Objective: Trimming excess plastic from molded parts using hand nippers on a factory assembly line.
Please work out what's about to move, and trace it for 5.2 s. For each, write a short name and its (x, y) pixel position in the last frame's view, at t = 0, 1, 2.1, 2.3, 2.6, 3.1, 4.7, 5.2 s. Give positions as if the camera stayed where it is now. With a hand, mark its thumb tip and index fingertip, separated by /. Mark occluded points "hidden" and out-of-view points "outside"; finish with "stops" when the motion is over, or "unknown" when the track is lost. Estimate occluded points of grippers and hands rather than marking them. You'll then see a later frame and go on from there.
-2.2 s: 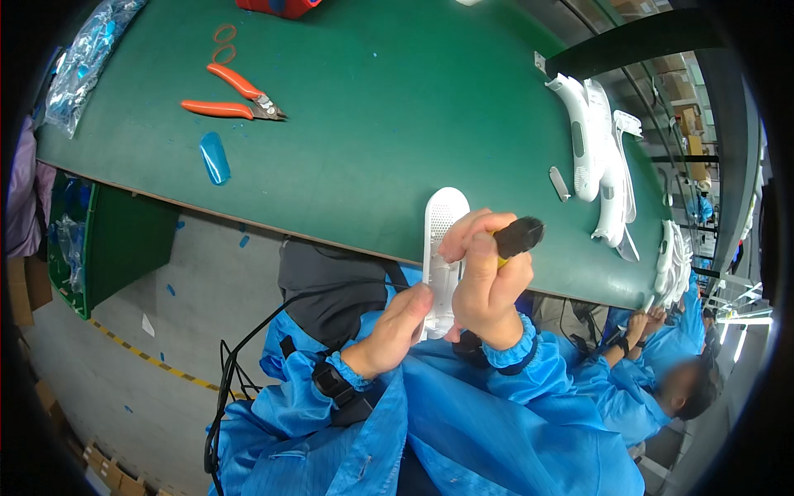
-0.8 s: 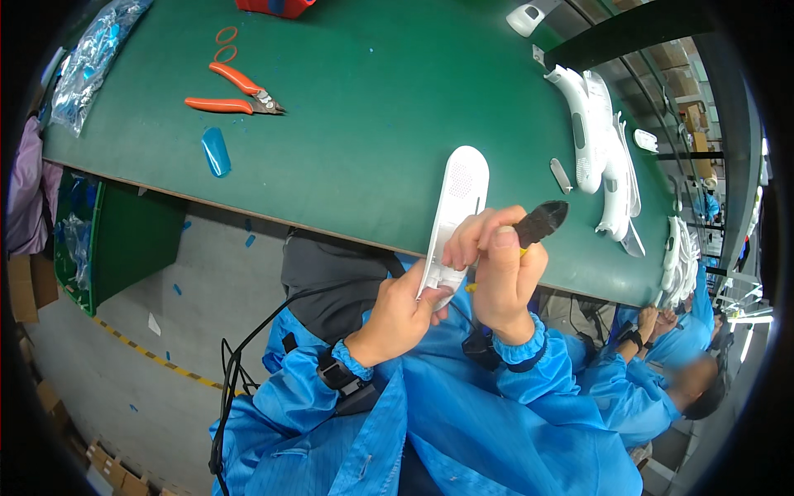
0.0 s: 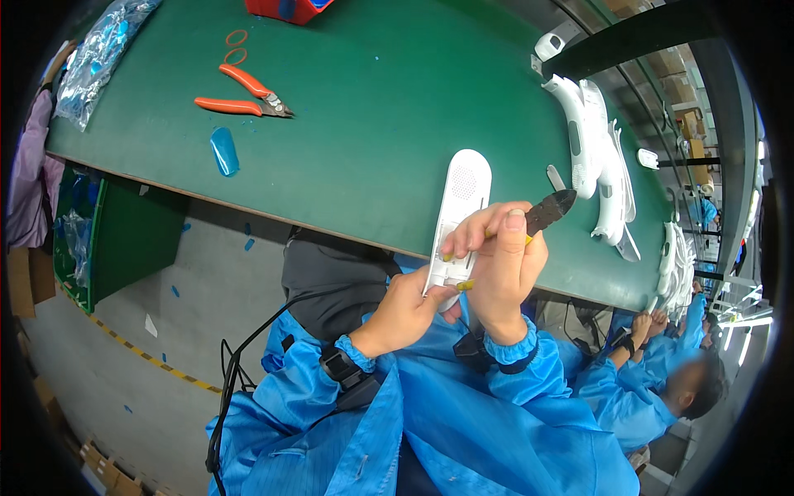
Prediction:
yellow-handled nippers: (537, 219) (541, 228) (537, 245) (543, 241) (542, 240) (579, 230) (536, 17) (547, 8)
white perforated plastic shell: (460, 226) (463, 222) (462, 224) (464, 221) (464, 221) (458, 228) (547, 36) (547, 36)
white perforated plastic shell: hidden hidden hidden hidden hidden hidden (524, 4) (496, 1)
left hand: (450, 285)/(459, 283) (450, 287)/(459, 287) (447, 287)/(455, 288) (447, 288)/(455, 289) (448, 289)/(454, 289) (449, 289)/(456, 290) (413, 192)/(417, 171) (400, 181)/(401, 157)
right hand: (513, 213)/(491, 224) (529, 219)/(501, 230) (517, 237)/(493, 243) (526, 236)/(499, 243) (522, 237)/(495, 243) (545, 221)/(525, 223) (521, 25)/(538, 30) (527, 36)/(519, 30)

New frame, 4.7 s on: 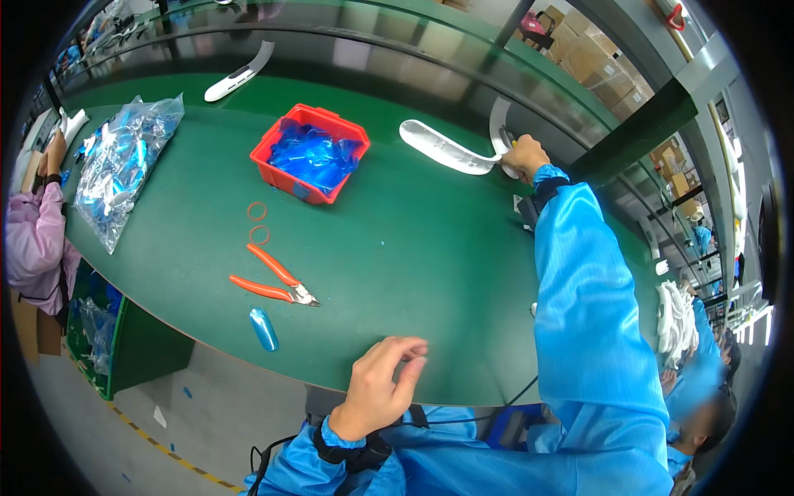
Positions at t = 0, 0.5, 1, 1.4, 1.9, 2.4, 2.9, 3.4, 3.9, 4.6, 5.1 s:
yellow-handled nippers: (511, 143) (520, 171) (525, 331) (487, 306) (542, 326) (513, 370) (508, 372) (510, 367) (498, 380) (525, 377) (518, 376)
white perforated plastic shell: (500, 131) (476, 175) (487, 416) (449, 404) stops
left hand: (417, 359)/(419, 343) (406, 353)/(405, 333) (421, 405)/(448, 401) (423, 404)/(472, 405) (428, 401)/(471, 415) stops
right hand: (498, 156)/(515, 154) (503, 210)/(496, 196) (524, 393)/(516, 361) (479, 330)/(469, 327) (551, 334)/(510, 328) (500, 376)/(481, 377) (493, 376)/(476, 377) (492, 373)/(478, 376) (480, 379)/(467, 379) (503, 377)/(488, 380) (499, 375)/(486, 377)

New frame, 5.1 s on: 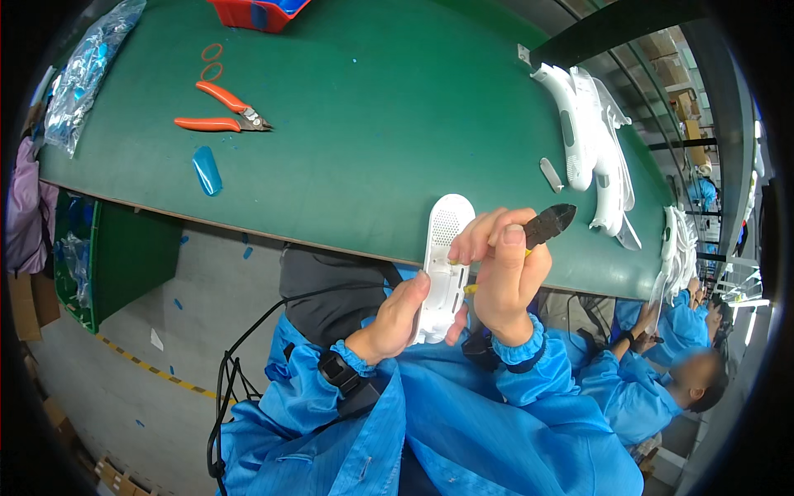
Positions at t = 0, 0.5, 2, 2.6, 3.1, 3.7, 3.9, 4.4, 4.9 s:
yellow-handled nippers: (536, 232) (547, 233) (516, 242) (569, 190) (520, 212) (526, 220) (530, 247) (537, 257) (536, 241)
white perforated plastic shell: (443, 269) (446, 268) (442, 270) (438, 235) (440, 225) stops
left hand: (416, 269)/(465, 294) (422, 273)/(464, 309) (421, 274)/(467, 303) (436, 300)/(442, 281) (438, 288)/(438, 277) (439, 288)/(439, 275) (439, 289)/(439, 277) (436, 288)/(440, 277) (439, 294)/(444, 280)
right hand: (512, 226)/(492, 231) (528, 228)/(504, 236) (490, 234)/(480, 234) (547, 181)/(518, 190) (496, 214)/(474, 223) (501, 222)/(481, 232) (503, 244)/(485, 250) (508, 249)/(491, 253) (503, 239)/(486, 246)

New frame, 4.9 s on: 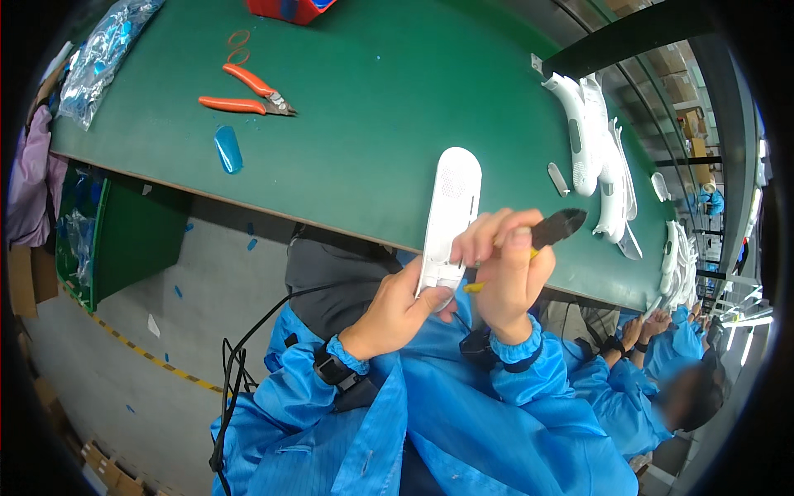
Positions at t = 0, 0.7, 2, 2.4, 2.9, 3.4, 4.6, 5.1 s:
yellow-handled nippers: (543, 233) (530, 222) (585, 210) (545, 105) (504, 3) outside (509, 125) (539, 145)
white perforated plastic shell: (452, 223) (457, 219) (444, 211) (473, 83) (474, 4) hidden (548, 32) (548, 32)
white perforated plastic shell: hidden hidden hidden outside outside outside (501, 242) (451, 261)
left hand: (446, 286)/(451, 273) (444, 284)/(455, 279) (446, 283)/(458, 276) (458, 215)/(441, 152) (408, 176)/(405, 152) (405, 181)/(405, 160) (422, 223)/(485, 244) (421, 250)/(474, 279)
right hand: (512, 230)/(496, 237) (506, 216)/(486, 220) (532, 220)/(527, 202) (506, 120)/(514, 109) (499, 7)/(507, 3) outside (485, 149)/(479, 146) (537, 153)/(502, 146)

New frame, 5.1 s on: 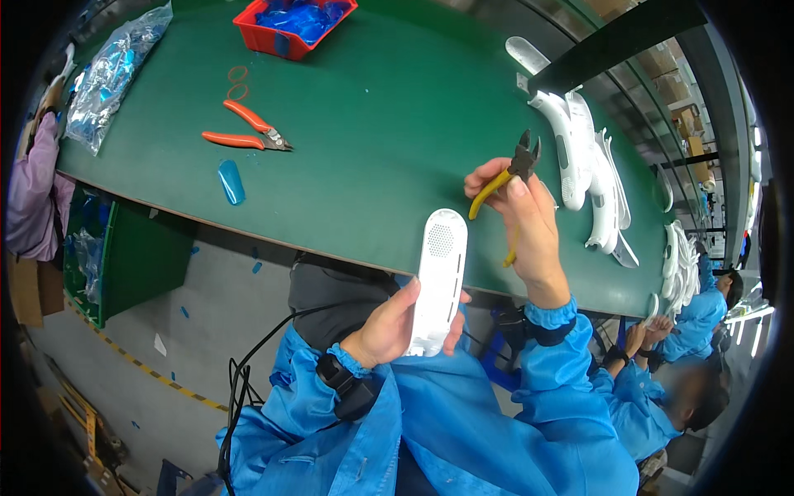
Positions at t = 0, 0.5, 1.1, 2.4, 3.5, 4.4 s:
yellow-handled nippers: (520, 169) (517, 221) (510, 234) (526, 244) (523, 214) (509, 248)
white perforated plastic shell: (438, 283) (435, 278) (433, 274) (437, 276) (441, 282) (448, 246)
left hand: (413, 273)/(466, 298) (408, 271)/(465, 298) (409, 272)/(466, 290) (413, 275)/(463, 297) (436, 340)/(442, 317) (438, 302)/(440, 293)
right hand: (518, 177)/(486, 172) (493, 227)/(472, 232) (485, 234)/(467, 240) (500, 239)/(483, 242) (503, 208)/(487, 214) (485, 244)/(469, 257)

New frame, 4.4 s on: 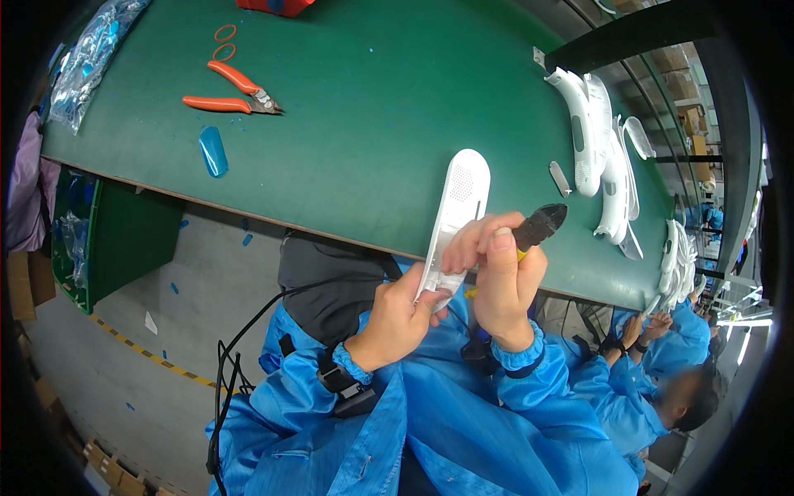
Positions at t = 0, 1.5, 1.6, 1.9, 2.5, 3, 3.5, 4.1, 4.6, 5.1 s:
yellow-handled nippers: (527, 234) (548, 241) (555, 243) (536, 251) (528, 247) (544, 226) (538, 236) (528, 241) (550, 252) (595, 249)
left hand: (440, 285)/(443, 275) (441, 287)/(444, 272) (441, 287)/(444, 272) (441, 285)/(444, 271) (440, 288)/(444, 272) (447, 290)/(456, 285) (449, 289)/(459, 286) (447, 286)/(458, 282) (446, 286)/(455, 285) (446, 292)/(458, 291)
right hand: (501, 229)/(481, 241) (522, 238)/(499, 245) (528, 236)/(505, 243) (508, 246)/(485, 249) (499, 238)/(484, 243) (517, 219)/(494, 228) (509, 229)/(488, 236) (498, 229)/(480, 234) (513, 240)/(492, 241) (561, 243)/(542, 244)

